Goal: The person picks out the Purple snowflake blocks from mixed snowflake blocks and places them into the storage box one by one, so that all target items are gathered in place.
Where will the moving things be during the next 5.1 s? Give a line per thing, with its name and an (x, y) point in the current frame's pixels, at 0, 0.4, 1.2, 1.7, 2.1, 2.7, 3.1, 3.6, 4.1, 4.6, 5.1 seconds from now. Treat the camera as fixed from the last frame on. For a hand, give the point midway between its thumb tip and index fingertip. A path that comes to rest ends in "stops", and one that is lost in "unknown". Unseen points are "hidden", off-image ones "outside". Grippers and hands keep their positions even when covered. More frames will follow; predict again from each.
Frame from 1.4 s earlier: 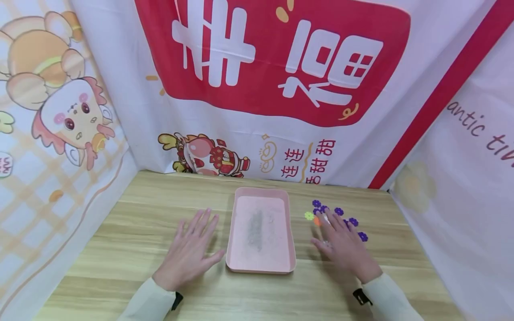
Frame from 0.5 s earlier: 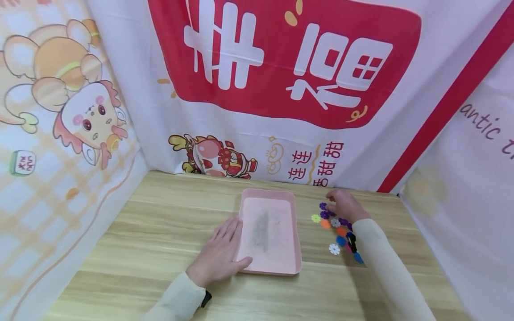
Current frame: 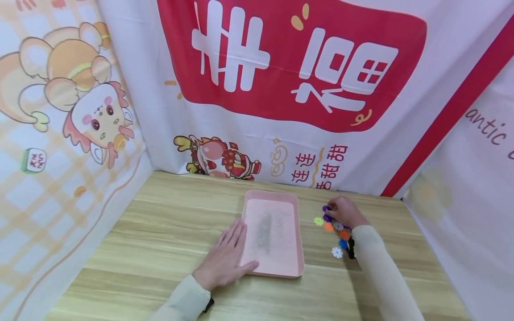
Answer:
purple snowflake block: (326, 209) (325, 209) (324, 209) (310, 217) (289, 230) (259, 251) (255, 257) stops
right hand: (321, 209) (320, 210) (320, 208) (304, 213) (283, 225) (254, 243) (249, 249) (261, 245) (300, 220) (321, 216) (320, 216)

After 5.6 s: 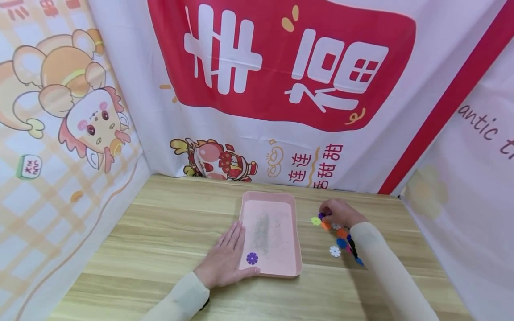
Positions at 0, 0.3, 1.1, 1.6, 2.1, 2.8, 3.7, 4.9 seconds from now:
purple snowflake block: (322, 216) (322, 216) (316, 210) (289, 210) (261, 227) (252, 242) stops
right hand: (316, 216) (317, 217) (313, 207) (286, 207) (256, 223) (248, 236) (289, 209) (327, 215)

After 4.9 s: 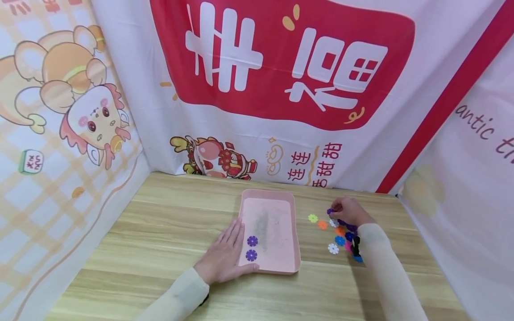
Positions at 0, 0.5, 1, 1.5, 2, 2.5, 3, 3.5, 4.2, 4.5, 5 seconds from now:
purple snowflake block: (330, 211) (331, 211) (327, 208) (301, 203) (271, 212) (257, 224) (253, 227) stops
right hand: (326, 213) (326, 213) (325, 210) (300, 204) (269, 210) (253, 221) (251, 224) (263, 215) (314, 204) (328, 209) (339, 218)

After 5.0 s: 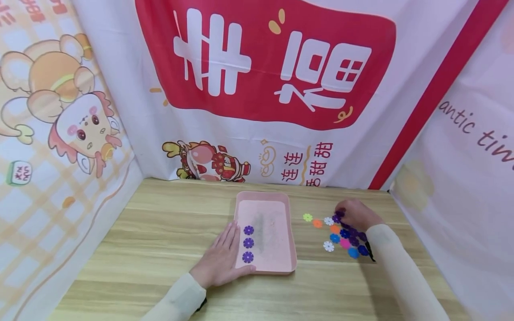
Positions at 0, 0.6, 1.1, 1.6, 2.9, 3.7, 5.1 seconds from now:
purple snowflake block: (337, 218) (335, 218) (331, 219) (330, 219) (320, 209) (261, 204) (250, 219)
right hand: (333, 216) (329, 219) (326, 221) (324, 220) (317, 206) (258, 201) (272, 198)

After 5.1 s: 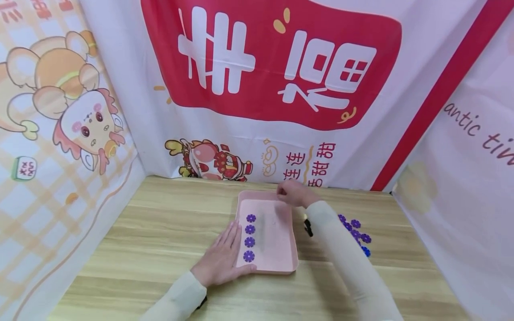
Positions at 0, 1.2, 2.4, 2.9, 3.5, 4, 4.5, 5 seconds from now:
purple snowflake block: (341, 218) (340, 217) (274, 201) (254, 205) (252, 209) stops
right hand: (274, 198) (334, 217) (272, 199) (254, 204) (256, 206) (285, 209) (331, 220) (342, 227)

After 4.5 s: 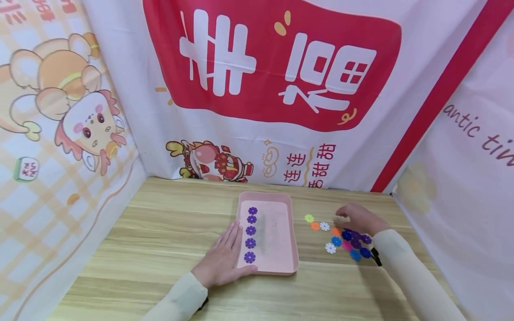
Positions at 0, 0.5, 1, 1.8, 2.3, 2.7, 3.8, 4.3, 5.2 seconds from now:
purple snowflake block: (348, 227) (347, 227) (347, 227) (345, 225) (344, 222) (326, 218) (268, 249) (266, 256) (267, 257)
right hand: (332, 221) (343, 228) (342, 228) (342, 227) (342, 221) (323, 216) (264, 245) (260, 251) (285, 240)

